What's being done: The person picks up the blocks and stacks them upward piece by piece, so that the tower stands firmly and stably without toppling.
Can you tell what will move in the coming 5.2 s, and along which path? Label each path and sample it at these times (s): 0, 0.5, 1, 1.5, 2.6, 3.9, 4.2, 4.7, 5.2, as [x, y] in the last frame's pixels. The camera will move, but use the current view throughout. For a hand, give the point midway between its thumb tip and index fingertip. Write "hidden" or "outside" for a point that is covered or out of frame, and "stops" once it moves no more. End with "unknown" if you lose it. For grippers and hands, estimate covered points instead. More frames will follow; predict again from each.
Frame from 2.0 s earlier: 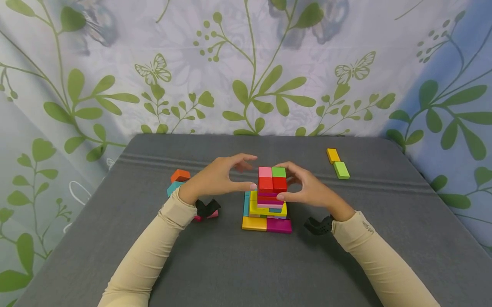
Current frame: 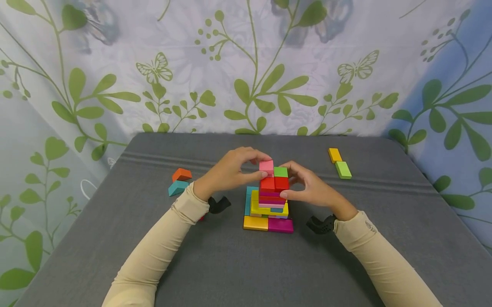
lime green square block: [194, 197] [194, 197] [194, 197] [194, 197] [221, 175] [284, 169] stops
left hand: [270, 170] [272, 172] [257, 164] [209, 186] [222, 176] [286, 170] [284, 170] [282, 167] [247, 171]

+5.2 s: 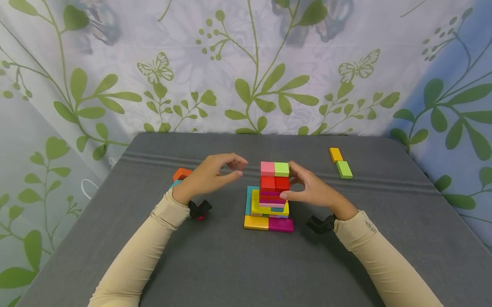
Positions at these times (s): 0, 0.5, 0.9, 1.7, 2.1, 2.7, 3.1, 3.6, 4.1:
magenta square block: [201, 217] [201, 217] [200, 212] [219, 196] [240, 182] [264, 181] [267, 181] stops
left hand: [247, 171] [216, 194] [205, 214] [224, 200] [246, 185] [266, 184] [270, 183] stops

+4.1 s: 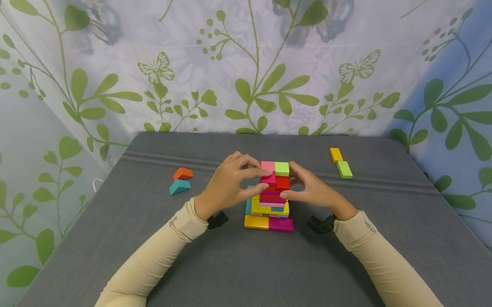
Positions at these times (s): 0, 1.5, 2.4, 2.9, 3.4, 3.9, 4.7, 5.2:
green square block: [188, 211] [188, 211] [210, 198] [245, 175] [282, 174] [284, 178] stops
left hand: [270, 181] [207, 203] [212, 203] [247, 179] [283, 177] [285, 180] [266, 174] [266, 175]
right hand: [281, 183] [282, 184] [282, 183] [281, 183] [282, 185] [281, 184] [287, 177] [299, 167]

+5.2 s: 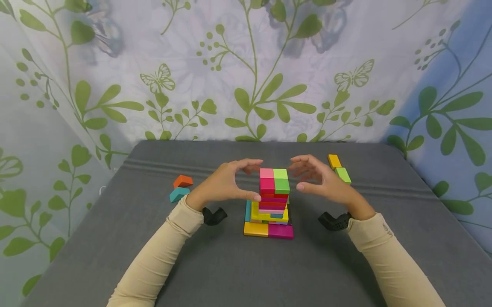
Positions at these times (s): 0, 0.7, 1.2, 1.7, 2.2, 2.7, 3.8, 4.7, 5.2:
lime green rectangular block: [344, 174] [342, 176] [337, 179] [325, 178] [308, 166] [293, 163] [275, 171] stops
left hand: [265, 180] [268, 189] stops
right hand: [297, 172] [352, 171] [345, 177] [334, 180] [318, 168] [303, 165] [286, 171] [345, 151] [341, 158]

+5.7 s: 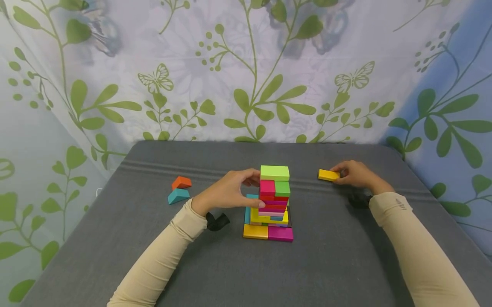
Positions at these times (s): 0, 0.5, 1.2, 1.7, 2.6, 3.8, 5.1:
yellow rectangular block: [329, 176] [312, 164] [279, 187] [277, 184] [277, 185] [282, 186] [282, 186]
teal triangular block: [178, 195] [178, 195] [178, 195] [178, 195] [178, 195] [181, 194] [269, 162]
left hand: [267, 192] [267, 192] [269, 186] [270, 180] [266, 177] [182, 197] [268, 164]
right hand: [337, 177] [325, 170] [292, 190] [289, 184] stops

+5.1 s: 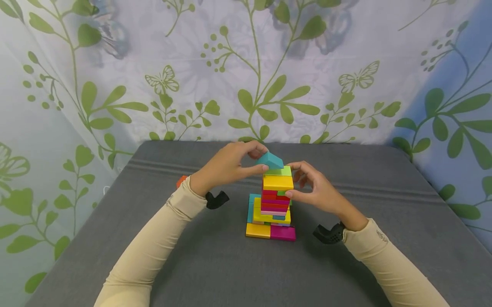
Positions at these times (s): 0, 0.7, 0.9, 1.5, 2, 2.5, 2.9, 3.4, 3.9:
orange triangular block: [181, 181] [181, 181] [181, 181] [181, 181] [181, 181] [190, 180] [207, 171] [245, 170] [275, 179]
left hand: [270, 163] [279, 168] [278, 167] [220, 161] [191, 175] [191, 180] [210, 171] [247, 170] [277, 180]

